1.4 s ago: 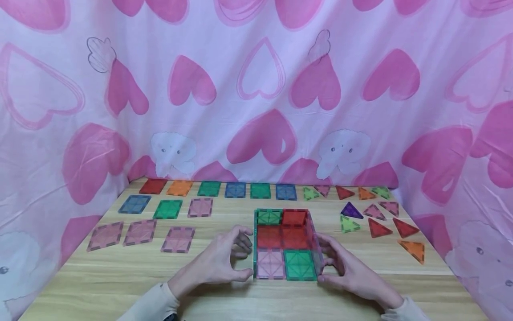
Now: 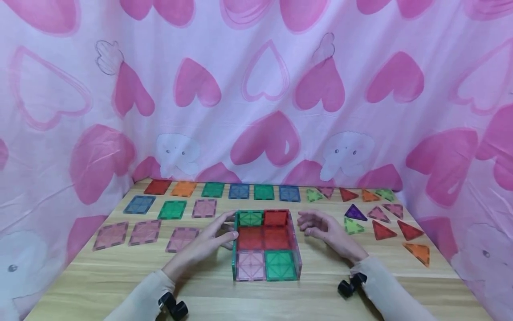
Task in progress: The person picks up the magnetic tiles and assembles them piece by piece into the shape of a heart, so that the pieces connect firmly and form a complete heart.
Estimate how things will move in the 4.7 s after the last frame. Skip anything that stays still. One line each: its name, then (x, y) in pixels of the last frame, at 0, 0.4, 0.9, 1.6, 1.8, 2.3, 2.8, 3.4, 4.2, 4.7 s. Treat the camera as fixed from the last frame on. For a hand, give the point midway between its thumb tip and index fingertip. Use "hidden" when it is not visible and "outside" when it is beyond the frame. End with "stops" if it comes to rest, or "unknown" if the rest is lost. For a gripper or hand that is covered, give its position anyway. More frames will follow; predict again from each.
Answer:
blue square tile: (289, 193) (289, 193) (292, 201) (299, 215) (301, 215) (307, 217) (316, 251) (310, 278) (286, 278) (289, 278)
right hand: (304, 222) (298, 207) (296, 213) (297, 222) (298, 215) (306, 219) (317, 250) (315, 275) (304, 282) (305, 263)

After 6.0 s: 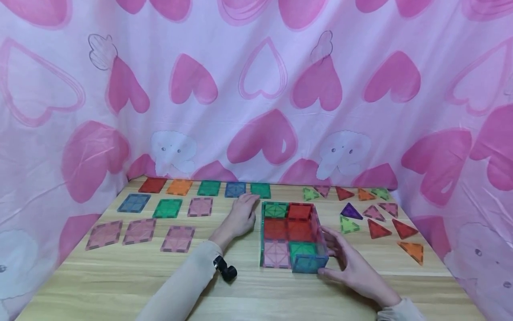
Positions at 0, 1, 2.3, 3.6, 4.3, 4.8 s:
multicolored magnetic tile box: (292, 236) (292, 237) (289, 236) (275, 232) stops
blue square tile: (309, 263) (309, 263) (309, 263) (293, 257) stops
green square tile: (261, 190) (255, 209) (233, 245) (262, 257) stops
left hand: (257, 204) (258, 214) (229, 249) (247, 265) (236, 243) (230, 205)
right hand: (321, 250) (320, 250) (317, 249) (302, 244) stops

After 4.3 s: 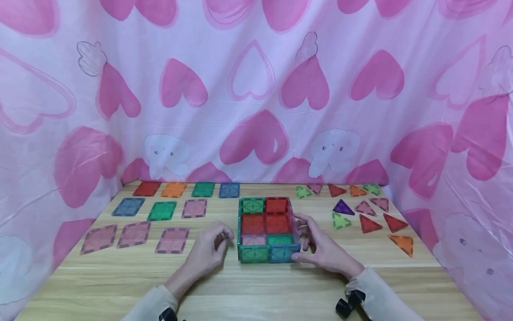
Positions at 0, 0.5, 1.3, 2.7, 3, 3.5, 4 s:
blue square tile: (229, 190) (229, 190) (233, 203) (277, 203) stops
left hand: (229, 242) (224, 205) (235, 206) (278, 204) (279, 203) (248, 184) (202, 206)

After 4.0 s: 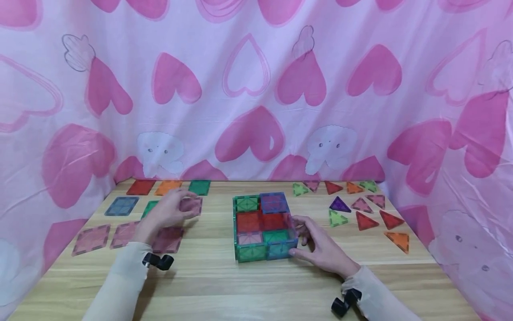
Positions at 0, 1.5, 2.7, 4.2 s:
pink square tile: (191, 206) (240, 204) (245, 205) (245, 205)
pink square tile: (168, 241) (168, 241) (168, 241) (183, 230)
left hand: (197, 205) (236, 206) (223, 194) (187, 232)

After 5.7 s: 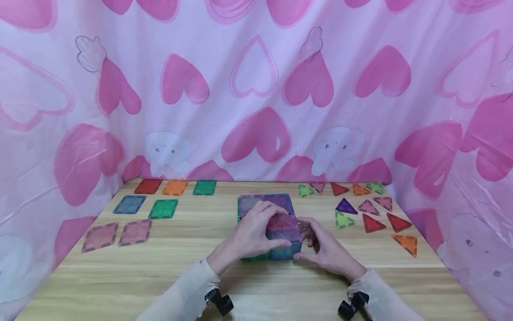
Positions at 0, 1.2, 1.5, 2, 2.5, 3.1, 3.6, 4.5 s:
multicolored magnetic tile box: (269, 227) (268, 227) (268, 228) (268, 227) (268, 227) (269, 228) (269, 228) (259, 213)
blue square tile: (285, 252) (285, 252) (285, 252) (285, 252) (285, 252) (285, 252) (285, 252) (274, 232)
green square tile: (256, 256) (256, 256) (256, 256) (256, 256) (256, 256) (256, 256) (256, 256) (244, 233)
blue square tile: (278, 202) (278, 202) (278, 202) (278, 202) (278, 202) (278, 202) (278, 202) (271, 192)
pink square tile: (249, 204) (249, 204) (249, 204) (249, 204) (249, 204) (249, 204) (249, 204) (246, 192)
pink square tile: (284, 227) (284, 228) (284, 228) (284, 228) (284, 228) (284, 228) (284, 228) (274, 212)
green square tile: (163, 209) (163, 209) (168, 206) (193, 213) (211, 203) (255, 229) (254, 230) (245, 212)
left hand: (289, 228) (171, 207) (173, 214) (193, 216) (213, 206) (258, 233) (250, 227) (240, 222)
right hand: (295, 238) (295, 238) (295, 238) (295, 238) (295, 238) (295, 238) (295, 238) (283, 225)

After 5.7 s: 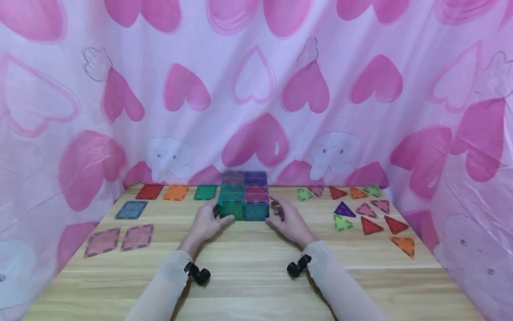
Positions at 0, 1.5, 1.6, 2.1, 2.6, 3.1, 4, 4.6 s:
lime green triangle tile: (304, 194) (269, 242) (271, 243) (264, 249) (260, 245) stops
lime green triangle tile: (342, 224) (342, 224) (342, 224) (338, 220) (333, 223) (317, 230) (277, 239) (275, 241)
left hand: (225, 204) (265, 242) (267, 245) (265, 255) (267, 246) stops
right hand: (270, 207) (276, 254) (283, 249) (337, 222) (332, 223) (319, 231) (276, 240) (335, 209)

